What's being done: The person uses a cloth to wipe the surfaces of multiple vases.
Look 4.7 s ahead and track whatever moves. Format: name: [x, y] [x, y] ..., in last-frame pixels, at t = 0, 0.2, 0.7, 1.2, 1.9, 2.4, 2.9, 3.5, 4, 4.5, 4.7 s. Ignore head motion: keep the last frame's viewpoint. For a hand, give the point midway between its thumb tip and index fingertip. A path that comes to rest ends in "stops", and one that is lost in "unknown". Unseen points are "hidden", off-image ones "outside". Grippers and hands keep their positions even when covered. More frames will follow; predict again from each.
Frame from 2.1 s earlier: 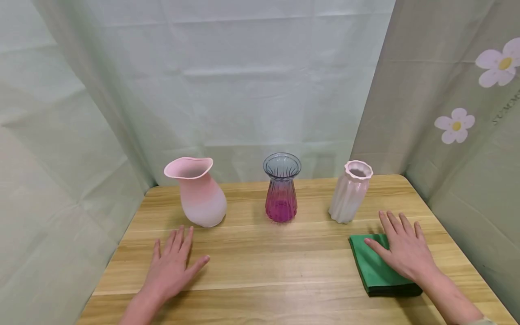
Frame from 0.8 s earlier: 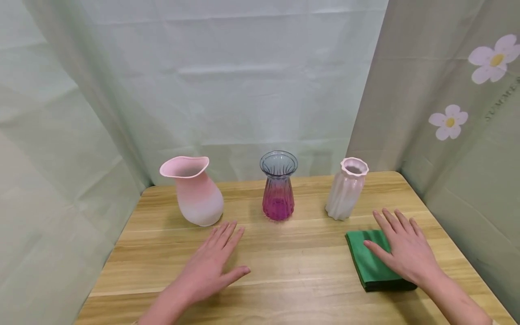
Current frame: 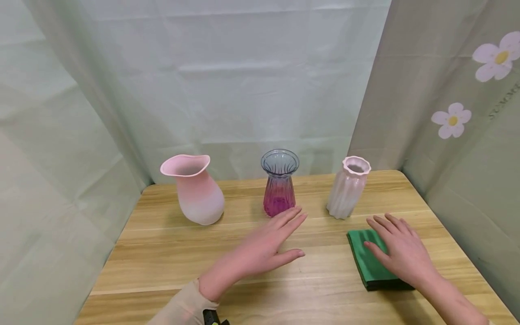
green cloth with black edging: [378, 262] [378, 262] [378, 262] [378, 262] [378, 262] [378, 262] [383, 254] [380, 249] [379, 249] [376, 242] [379, 230]
left hand: [296, 234] [313, 230] [330, 202] [336, 175] [342, 170] [349, 172] stops
right hand: [358, 233] [356, 234] [358, 238] [358, 243] [359, 262] [365, 274] [369, 270] [367, 264] [375, 257] [374, 249] [380, 237]

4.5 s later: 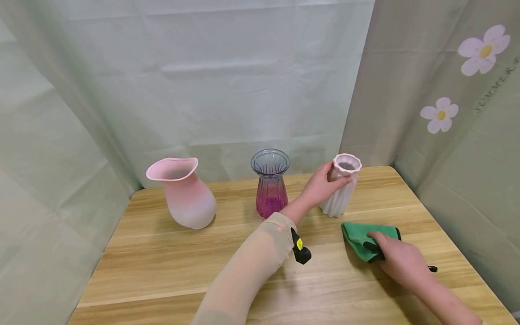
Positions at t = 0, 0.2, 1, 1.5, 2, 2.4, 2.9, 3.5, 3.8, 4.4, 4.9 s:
green cloth with black edging: [368, 240] [370, 228] [371, 188] [363, 191] [355, 195] [353, 194] [356, 194] [353, 208] [351, 212] [351, 208] [357, 190]
right hand: [367, 246] [372, 234] [366, 187] unknown

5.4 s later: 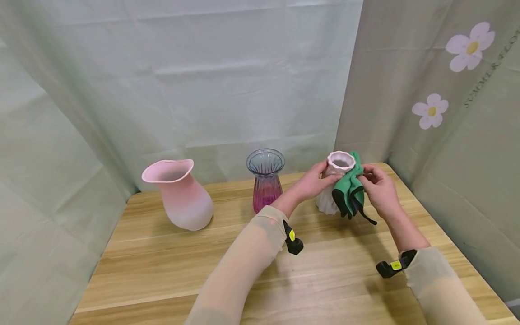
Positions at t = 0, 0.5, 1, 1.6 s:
green cloth with black edging: [349, 188] [346, 202] [345, 208] [362, 202]
right hand: [348, 173] [346, 188] [344, 194] [364, 191]

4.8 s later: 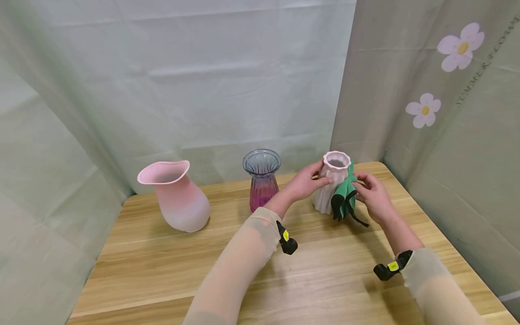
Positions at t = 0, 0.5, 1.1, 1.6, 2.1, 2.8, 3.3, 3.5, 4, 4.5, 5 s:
green cloth with black edging: [344, 196] [344, 206] [346, 189] [347, 187] [345, 194] [342, 207] [346, 192] [346, 186] [353, 185] [368, 186] [371, 188]
right hand: [343, 181] [340, 191] [345, 175] [344, 172] [343, 181] [341, 192] [344, 177] [345, 171] [353, 172] [372, 176] [375, 177]

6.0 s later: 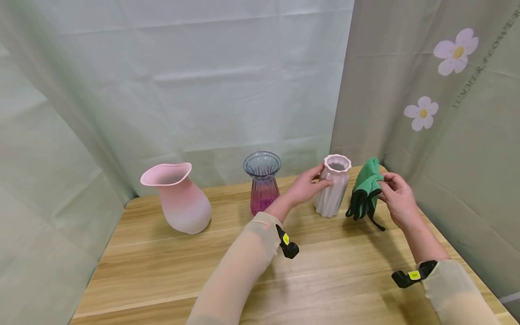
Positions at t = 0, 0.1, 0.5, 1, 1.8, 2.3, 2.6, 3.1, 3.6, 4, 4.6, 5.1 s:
green cloth with black edging: [366, 190] [364, 190] [350, 187] [347, 189] [345, 209] [345, 209] [346, 198] [348, 188] [346, 193] [344, 208] [345, 203] [348, 188]
right hand: [369, 179] [367, 179] [350, 172] [343, 174] [341, 196] [342, 195] [345, 185] [345, 175] [345, 181] [342, 194] [344, 189] [346, 175]

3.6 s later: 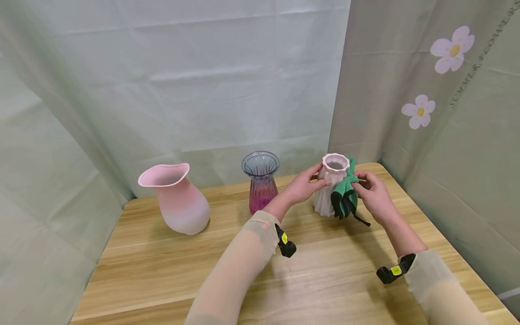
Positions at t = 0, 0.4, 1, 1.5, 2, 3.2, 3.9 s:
green cloth with black edging: [344, 192] [343, 207] [343, 202] [346, 187] [357, 185] [368, 190] [357, 187]
right hand: [343, 180] [340, 193] [342, 188] [345, 174] [357, 175] [370, 180] [357, 177]

